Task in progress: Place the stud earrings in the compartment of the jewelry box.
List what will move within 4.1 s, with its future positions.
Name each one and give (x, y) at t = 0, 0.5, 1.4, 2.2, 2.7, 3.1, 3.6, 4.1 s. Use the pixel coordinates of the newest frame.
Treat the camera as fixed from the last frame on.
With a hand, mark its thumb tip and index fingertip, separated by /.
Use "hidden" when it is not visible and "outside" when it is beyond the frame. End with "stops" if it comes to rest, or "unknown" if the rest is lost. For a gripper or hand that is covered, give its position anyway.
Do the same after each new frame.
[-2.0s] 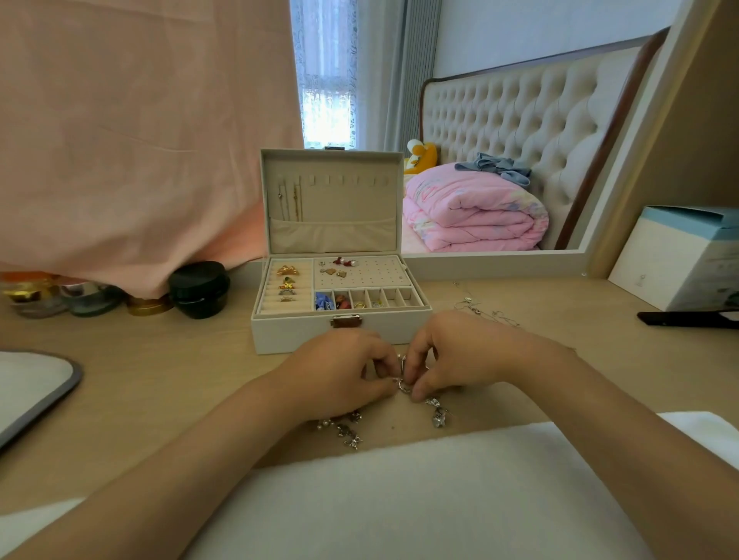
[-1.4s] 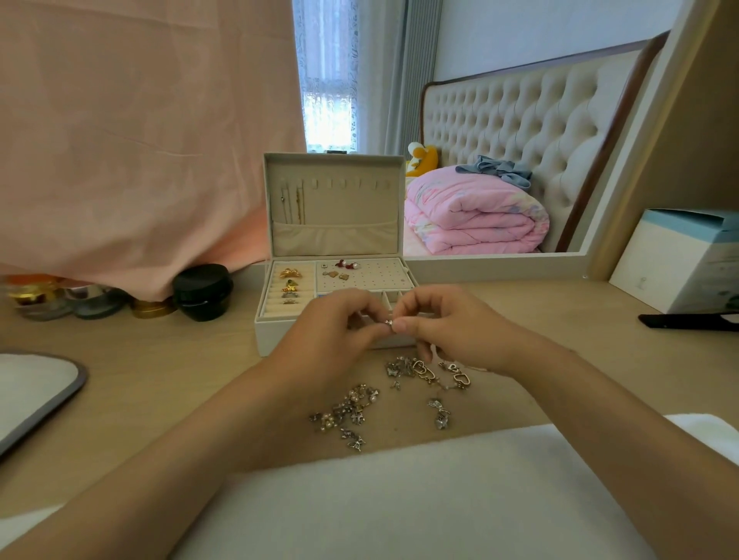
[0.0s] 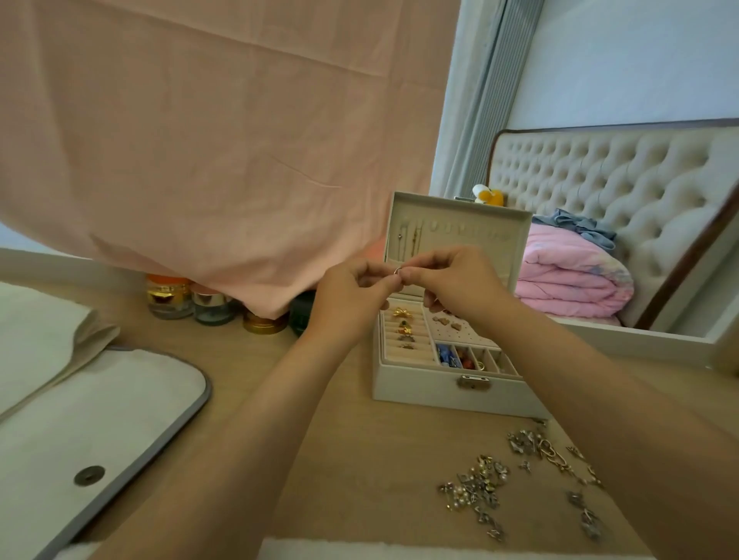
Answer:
small silver ring: (397, 272) (398, 302) (401, 309) stops
heart-shaped dangle earring: (553, 456) (553, 456) (553, 456) (553, 456) (553, 456) (529, 455) (532, 437) (539, 389)
left hand: (400, 272)/(399, 270) (406, 327)/(386, 297) (409, 326)/(386, 293) (518, 414)/(523, 416) (537, 458)/(535, 443) (528, 457)/(525, 441) (527, 422)/(526, 425) (527, 362)/(525, 369)
right hand: (404, 271)/(405, 269) (400, 297)/(402, 301) (412, 301)/(394, 303) (554, 430)/(541, 419) (548, 458)/(539, 442) (532, 464)/(529, 448) (534, 473)/(529, 450) (532, 389)/(529, 380)

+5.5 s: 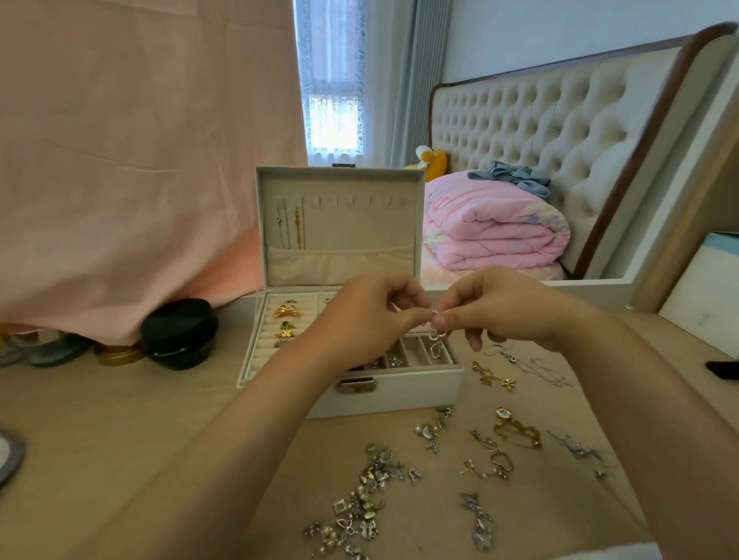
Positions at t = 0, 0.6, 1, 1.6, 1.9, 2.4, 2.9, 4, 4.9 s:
heart-shaped dangle earring: (436, 338) (431, 352) stops
heart-shaped dangle earring: (498, 461) (498, 461) (498, 461) (498, 461) (498, 461) (480, 461) (467, 433) (446, 375) (443, 297)
left hand: (433, 311)/(429, 309) (428, 348)/(434, 340) (427, 349)/(423, 334) (443, 337)/(436, 329) (473, 420)/(475, 418) (460, 474)/(463, 466) (464, 447)/(470, 424) (447, 387)/(458, 366) (450, 292)/(448, 286)
right hand: (430, 326)/(435, 327) (430, 348)/(431, 341) (430, 341)/(426, 347) (454, 355)/(455, 355) (500, 455)/(483, 438) (498, 474)/(482, 455) (476, 446)/(484, 440) (468, 412)/(472, 417) (462, 327)/(439, 321)

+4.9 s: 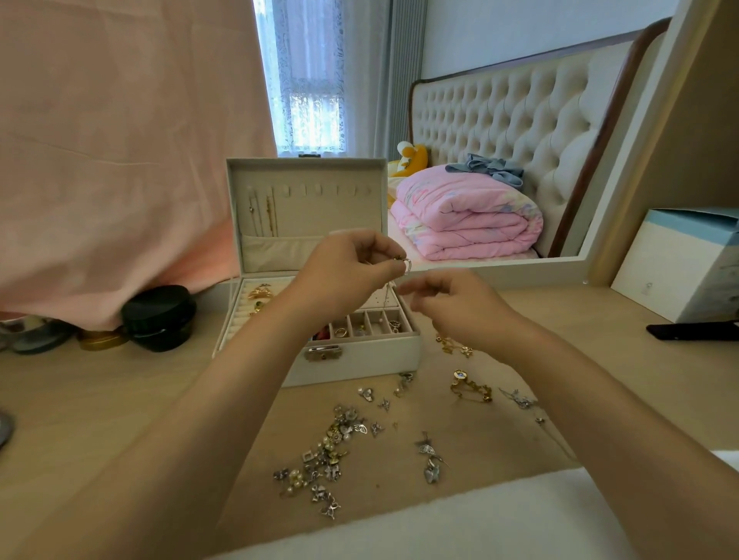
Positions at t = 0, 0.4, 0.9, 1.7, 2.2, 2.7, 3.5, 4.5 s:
heart-shaped dangle earring: (401, 271) (409, 278) (408, 271) (409, 266) (403, 293) (397, 319) hidden hidden
left hand: (404, 264)/(403, 259) (407, 275)/(405, 269) (402, 274)/(401, 270) (404, 294)/(409, 284) (402, 313)/(402, 311) (396, 320)/(392, 314) (389, 382)/(400, 375) (398, 389)/(406, 363)
right hand: (419, 298)/(398, 293) (401, 291)/(398, 296) (396, 297)/(391, 296) (417, 258)/(413, 258) (406, 284)/(404, 282) (396, 306)/(394, 309) (416, 370)/(394, 361) (408, 371)/(403, 370)

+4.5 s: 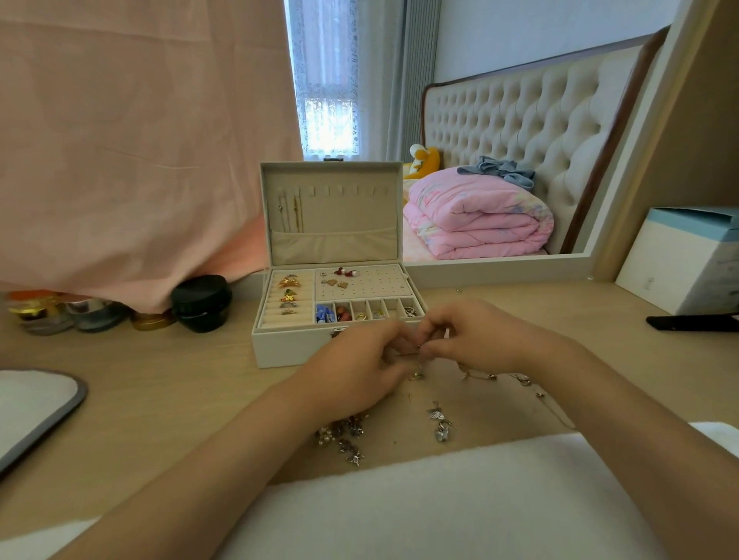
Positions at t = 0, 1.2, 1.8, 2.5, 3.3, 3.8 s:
small silver earring: (418, 350) (410, 273) (409, 306) hidden hidden hidden
small pearl stud earring: (418, 374) (418, 374) (418, 374) (418, 374) (393, 375) (384, 351)
left hand: (413, 363)/(420, 341) (414, 260)/(408, 268) (407, 305)/(407, 296) (402, 315)/(402, 303) (392, 379)/(395, 372) (386, 362)/(380, 340)
right hand: (421, 349)/(417, 348) (410, 279)/(407, 271) (412, 300)/(409, 304) (406, 321)/(398, 321) (408, 376)/(392, 380) (389, 352)/(384, 344)

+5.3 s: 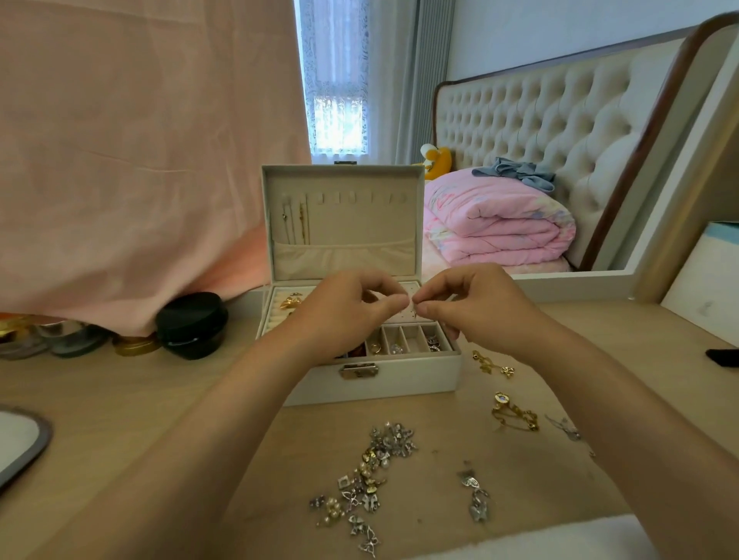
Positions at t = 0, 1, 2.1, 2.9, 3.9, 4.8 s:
small pearl stud earring: (413, 307) (411, 343) hidden hidden hidden hidden
tiny stud earrings: (468, 465) (468, 465) (468, 466) (428, 392) (424, 256) (421, 310)
left hand: (409, 294)/(410, 298) (408, 349)/(410, 322) (444, 450)/(455, 436) (425, 401)/(433, 395) (420, 262)/(425, 267) (404, 267)/(408, 261)
right hand: (416, 307)/(415, 301) (413, 337)/(407, 348) (470, 474)/(452, 462) (437, 390)/(437, 387) (427, 259)/(426, 254) (421, 310)/(423, 311)

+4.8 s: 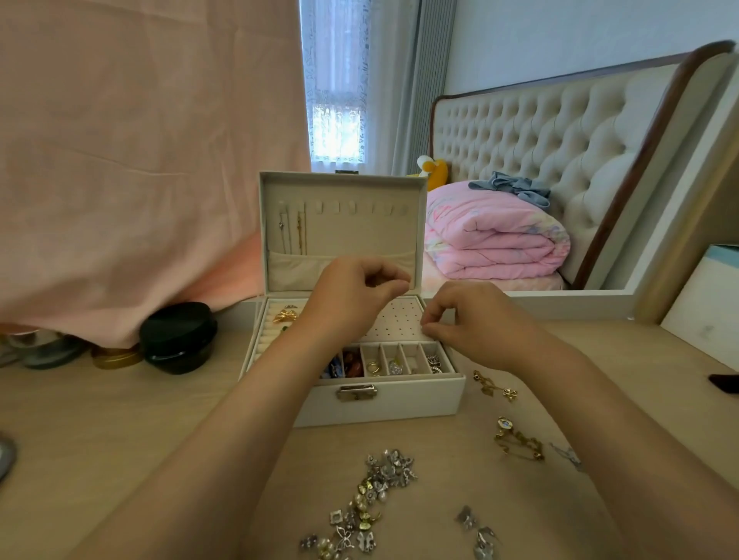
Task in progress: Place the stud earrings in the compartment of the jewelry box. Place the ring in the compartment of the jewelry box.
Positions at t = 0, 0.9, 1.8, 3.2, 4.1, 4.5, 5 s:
tiny stud earrings: (421, 327) (416, 283) (416, 318) hidden hidden hidden hidden
gold safety-pin brooch: (518, 441) (518, 441) (518, 441) (518, 441) (510, 427) (487, 347) (408, 293)
left hand: (406, 282)/(410, 277) (420, 277)/(417, 283) (416, 328)/(410, 310) (444, 339)/(438, 326) (495, 417)/(498, 394) (494, 385)/(490, 373) (407, 278)/(409, 289)
right hand: (421, 328)/(424, 328) (412, 291)/(412, 274) (418, 313)/(415, 315) (454, 326)/(457, 326) (498, 399)/(495, 407) (502, 341)/(493, 350) (436, 304)/(419, 302)

